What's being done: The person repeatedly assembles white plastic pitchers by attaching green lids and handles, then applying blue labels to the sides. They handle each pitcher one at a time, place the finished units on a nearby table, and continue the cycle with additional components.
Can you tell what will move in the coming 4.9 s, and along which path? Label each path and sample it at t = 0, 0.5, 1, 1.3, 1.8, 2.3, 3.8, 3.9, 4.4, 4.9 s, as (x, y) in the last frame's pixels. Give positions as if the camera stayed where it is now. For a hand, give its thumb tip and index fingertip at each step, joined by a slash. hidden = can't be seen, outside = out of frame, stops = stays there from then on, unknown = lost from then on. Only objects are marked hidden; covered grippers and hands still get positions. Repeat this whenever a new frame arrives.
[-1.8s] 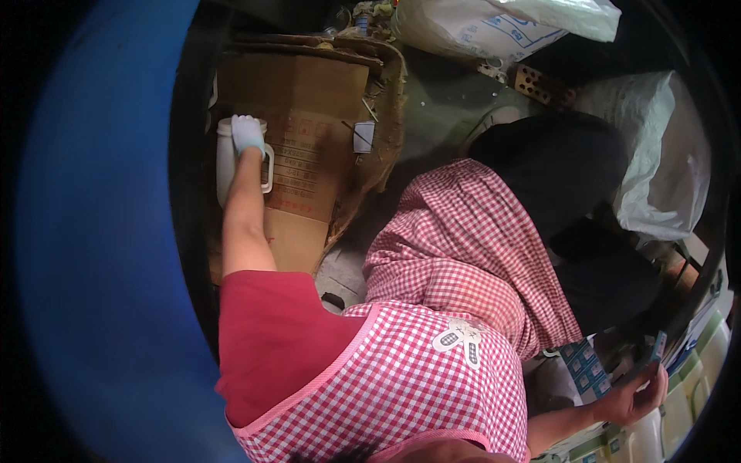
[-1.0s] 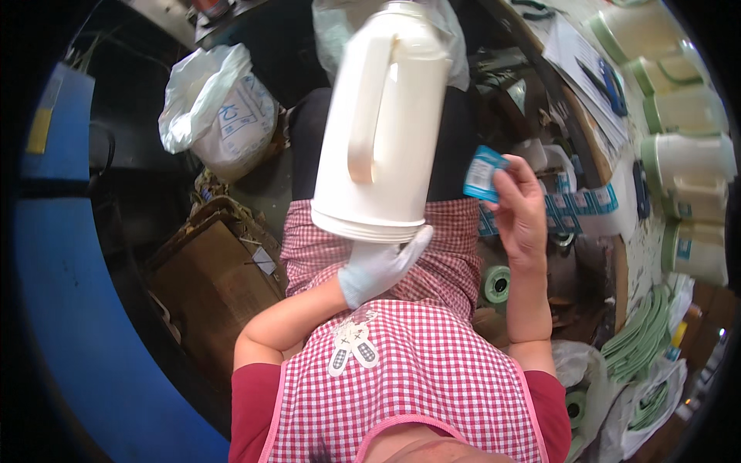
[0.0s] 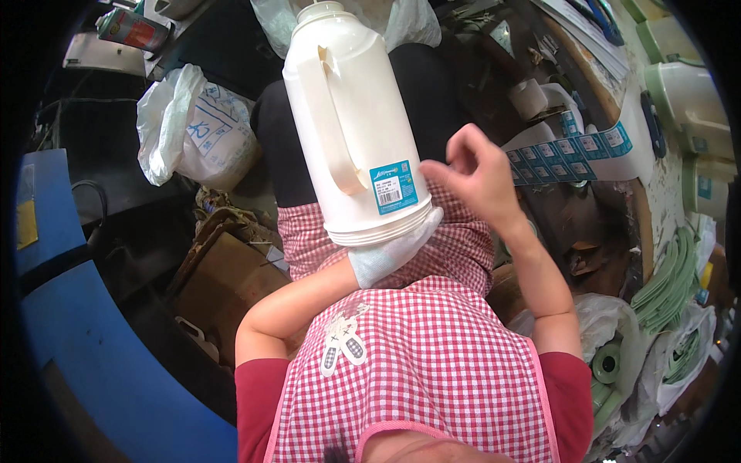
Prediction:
white plastic pitcher: (357, 127) (357, 134) (351, 98) (138, 136) (189, 124) (227, 128) (337, 128) (337, 134) (358, 126) (356, 129)
blue barcode label: (394, 186) (398, 204) (400, 218) (261, 81) hidden hidden hidden hidden hidden hidden
translucent sealing ring: hidden hidden hidden hidden (367, 4) (417, 28) hidden hidden hidden hidden
small black knife: (575, 3) (575, 3) (575, 3) (575, 3) (575, 3) (575, 3) (597, 14) (596, 14) (597, 9) (401, 86)
left hand: (431, 217)/(432, 193) (213, 164)/(257, 162) (254, 6)/(321, 8) (30, 245)/(67, 113) (210, 159)/(146, 115) (280, 137)/(203, 74) outside/(273, 22) (314, 7)/(282, 26) (300, 27)/(298, 20) unknown
right hand: (406, 174)/(440, 162) (318, 16)/(344, 14) outside outside (389, 2)/outside (403, 93)/(390, 58) (588, 27)/(598, 34) (587, 28)/(596, 34) (559, 7)/(575, 24) (366, 93)/(390, 95)

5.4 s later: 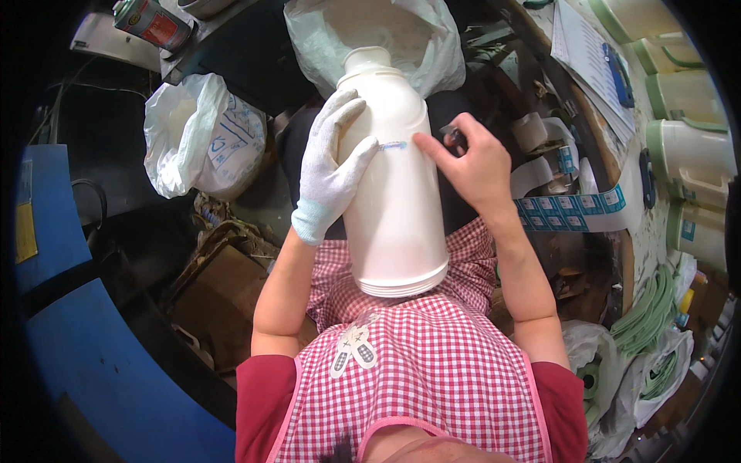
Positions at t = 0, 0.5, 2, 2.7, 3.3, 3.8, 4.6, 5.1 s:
white plastic pitcher: (391, 179) (386, 178) (622, 144) (408, 58) (418, 59) (367, 130) (424, 255) (401, 243)
blue barcode label: hidden hidden (434, 164) (318, 23) outside (304, 35) (375, 233) (359, 251)
small black knife: (454, 140) (609, 66) hidden (602, 69) stops
small blue logo sticker: (391, 146) (375, 142) hidden (436, 41) hidden hidden hidden hidden
green round base cap: hidden hidden hidden hidden (613, 448) (582, 412) hidden (459, 66)
left hand: (372, 145)/(361, 104) (347, 53)/(345, 51) unknown
right hand: (411, 140)/(447, 141) (582, 63)/(604, 65) unknown

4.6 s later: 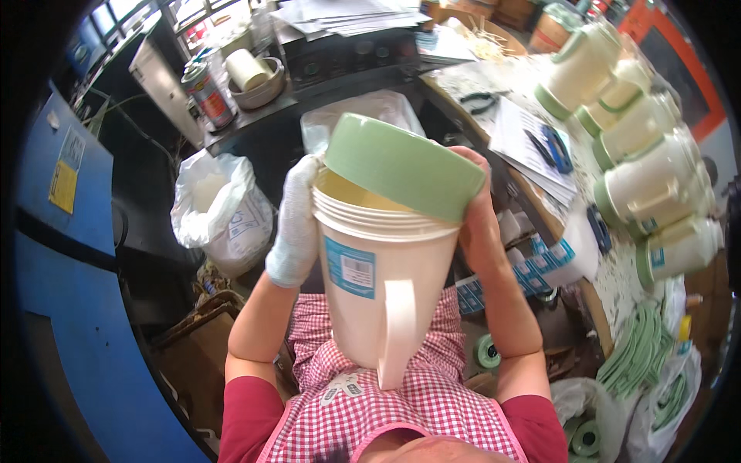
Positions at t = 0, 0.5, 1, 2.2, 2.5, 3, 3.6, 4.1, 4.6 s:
white plastic pitcher: (382, 284) (363, 266) (371, 283) (401, 274) (417, 263) (314, 249) (334, 262) (420, 299) (420, 299)
blue barcode label: (350, 267) (336, 262) hidden (396, 239) (410, 204) hidden hidden hidden hidden
green round base cap: (403, 166) (362, 155) (361, 200) (456, 193) (518, 200) (424, 251) hidden hidden hidden
green carrying handle: hidden hidden hidden hidden hidden (652, 296) (696, 322) (572, 200) (374, 166)
left hand: (301, 155)/(350, 150) (287, 203)/(300, 149) (351, 283)/(320, 170) (381, 159)/(386, 153) (410, 300)/(419, 264) (333, 244)/(336, 221) (339, 248)/(342, 226) (440, 216)/(451, 183) (260, 237)/(304, 230)
right hand: (476, 185)/(447, 139) (446, 155)/(397, 143) (383, 259)/(404, 172) (406, 213)/(431, 165) (414, 184)/(448, 148) (661, 291)/(660, 303) (684, 322)/(681, 319) (574, 203)/(560, 176) (422, 211)/(404, 188)

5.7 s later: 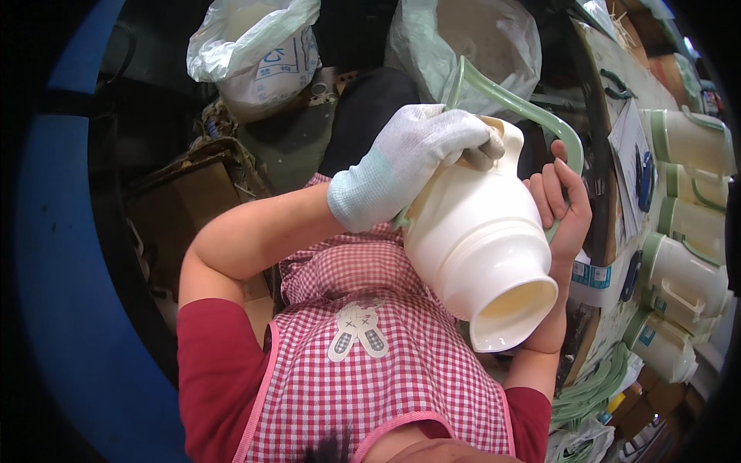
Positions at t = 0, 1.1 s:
white plastic pitcher: (475, 237) (668, 240)
green carrying handle: (521, 106) (517, 190)
left hand: (478, 152)/(487, 152) outside
right hand: (561, 165)/(548, 138) (650, 208)/(635, 187)

